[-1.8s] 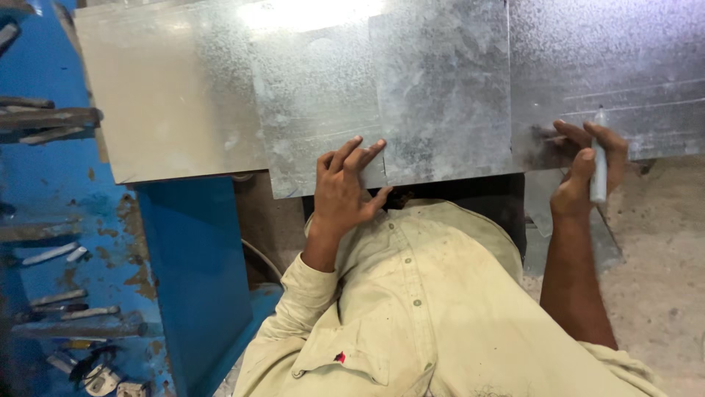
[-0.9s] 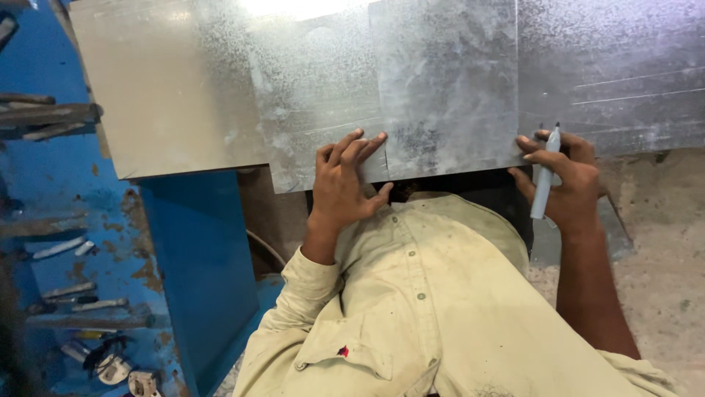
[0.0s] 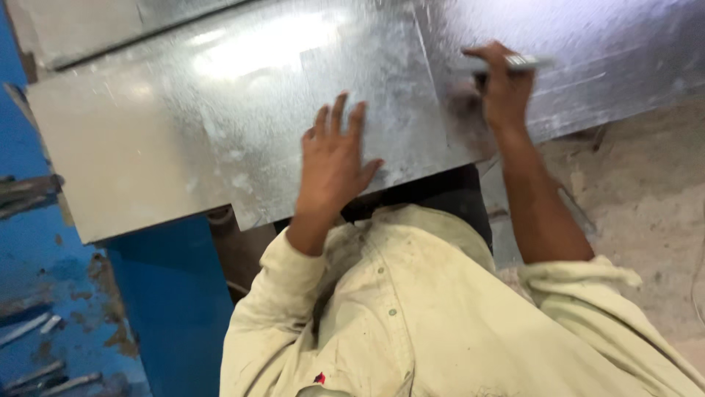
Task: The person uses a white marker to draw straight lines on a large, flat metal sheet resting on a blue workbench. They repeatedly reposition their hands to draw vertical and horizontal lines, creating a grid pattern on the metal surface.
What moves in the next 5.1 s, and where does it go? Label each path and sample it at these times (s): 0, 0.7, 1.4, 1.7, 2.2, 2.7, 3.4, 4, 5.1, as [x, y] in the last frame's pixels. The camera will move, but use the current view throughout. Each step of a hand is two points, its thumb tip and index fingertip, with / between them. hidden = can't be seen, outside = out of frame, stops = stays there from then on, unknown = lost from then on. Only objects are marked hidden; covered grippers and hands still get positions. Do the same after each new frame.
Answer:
white-grey marker pen: [512, 64] [454, 21] [459, 33] [454, 22] [451, 28] [502, 128] [496, 161] [498, 150] [523, 142]
small rectangular metal template plate: [371, 97] [378, 95] [377, 91] [376, 91] [378, 90] [385, 82] [384, 87] [388, 82] [363, 96]
long galvanized metal sheet: [562, 55] [562, 55] [562, 55] [562, 55] [562, 55] [562, 55] [562, 55] [562, 55] [455, 70]
left hand: [375, 164]/[359, 105] [390, 133]/[395, 76] [395, 134]/[398, 74] [397, 137]/[399, 75] [399, 130]/[399, 73] [400, 135]/[405, 74] [397, 131]/[407, 76] [410, 132]/[409, 79] [280, 199]/[309, 212]
right hand: [485, 50]/[471, 51] [428, 6]/[432, 12] [435, 16]/[438, 24] [429, 7]/[432, 9] [426, 14]/[431, 14] [482, 113]/[483, 108] [475, 145]/[479, 136] [476, 136]/[479, 127] [518, 135]/[519, 131]

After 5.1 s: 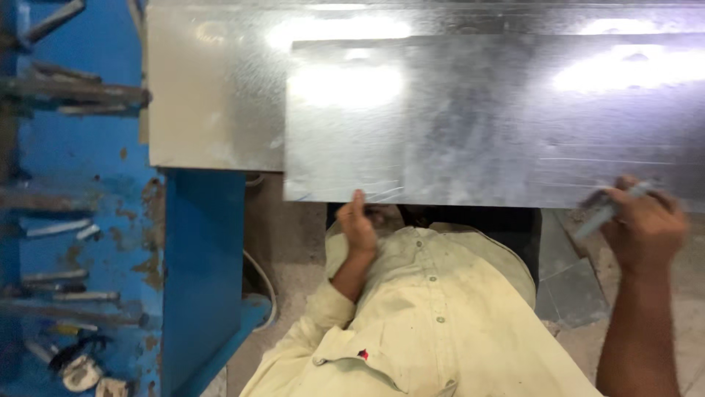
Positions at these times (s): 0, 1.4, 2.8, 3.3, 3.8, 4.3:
white-grey marker pen: [611, 210] [502, 199] [520, 209] stops
small rectangular metal template plate: [467, 119] [448, 120] [472, 117] stops
long galvanized metal sheet: [595, 121] [580, 127] stops
left hand: [355, 190]/[376, 211] [430, 187]/[398, 153] [412, 207]/[404, 154] stops
right hand: [606, 201]/[611, 198] [468, 222]/[483, 175] [491, 203]/[499, 184] stops

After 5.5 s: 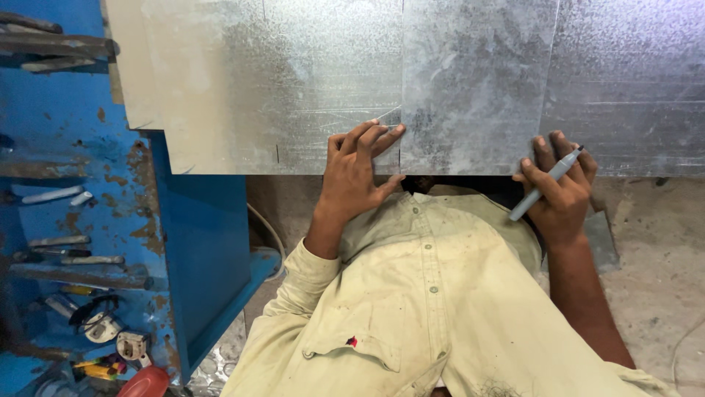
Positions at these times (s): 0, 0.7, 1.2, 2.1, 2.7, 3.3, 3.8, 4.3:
white-grey marker pen: [545, 184] [639, 184] [603, 28] [591, 23] [551, 36] [566, 64] [551, 168] [548, 172]
left hand: [404, 177]/[395, 125] [406, 181]/[394, 129] [461, 170]/[483, 87] [455, 185]/[476, 99] [395, 180]/[388, 118] [395, 175]/[389, 115] [397, 172]/[380, 120] [399, 172]/[383, 123]
right hand: [514, 172]/[523, 166] [613, 172]/[613, 148] [571, 2]/[576, 19] outside [543, 22]/[542, 0] [540, 59]/[551, 31] [513, 174]/[526, 148] [511, 177]/[524, 152]

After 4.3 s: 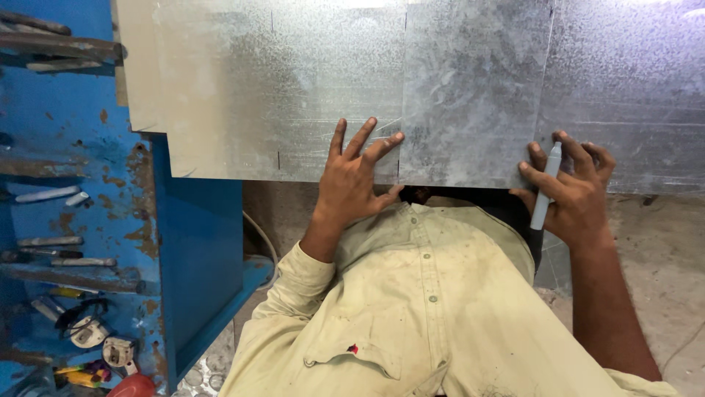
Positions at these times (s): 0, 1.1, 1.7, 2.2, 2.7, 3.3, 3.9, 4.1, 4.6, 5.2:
white-grey marker pen: [546, 185] [544, 181] [614, 69] [581, 27] [571, 41] [586, 11] [591, 9] [600, 17] [582, 21] [600, 92]
small rectangular metal template plate: [474, 92] [465, 91] [462, 93] [455, 88] [454, 88] [459, 88] [463, 85] [463, 82] stops
left hand: [403, 183]/[390, 136] [401, 179]/[397, 134] [444, 180]/[447, 93] [457, 147]/[493, 74] [454, 141]/[492, 75] [459, 139]/[493, 76] [463, 138]/[497, 73] stops
right hand: [511, 190]/[523, 166] [509, 188]/[523, 162] [596, 43]/[583, 43] [560, 4]/[561, 19] [557, 13]/[559, 27] outside/[562, 3] outside/[566, 3] outside [557, 2]/[564, 5] [583, 65]/[583, 70]

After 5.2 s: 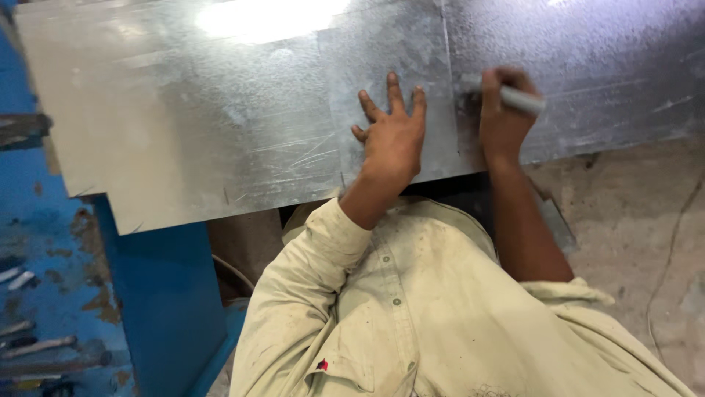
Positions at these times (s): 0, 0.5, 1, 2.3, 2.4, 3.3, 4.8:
white-grey marker pen: [507, 96] [503, 174] [501, 185] hidden hidden [424, 180] [436, 145]
small rectangular metal template plate: [391, 97] [387, 95] [391, 97] [382, 91] [360, 85] [300, 108] [369, 131]
long galvanized metal sheet: [540, 75] [540, 75] [540, 75] [463, 87] [442, 80] [498, 85] [498, 85]
left hand: [401, 154]/[418, 88] [400, 155]/[418, 91] [400, 153]/[420, 89] [286, 180]/[295, 212] [264, 182]/[277, 207] [275, 138]/[231, 126] [336, 170]/[319, 151]
right hand: [488, 74]/[489, 78] [484, 154]/[488, 154] [482, 162]/[488, 162] unknown

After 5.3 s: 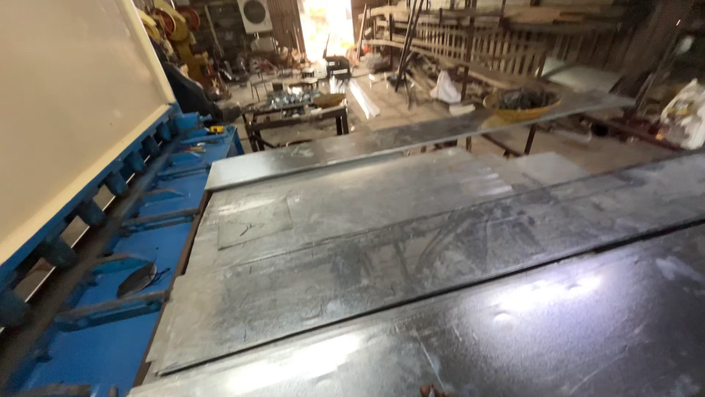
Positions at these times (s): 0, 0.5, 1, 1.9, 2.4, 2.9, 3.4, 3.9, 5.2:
white-grey marker pen: outside [439, 384] outside outside outside outside outside outside outside
small rectangular metal template plate: [380, 369] [391, 370] outside outside outside outside outside outside [406, 393]
right hand: [426, 395]/[429, 374] [417, 395]/[421, 377] outside outside outside outside outside outside outside

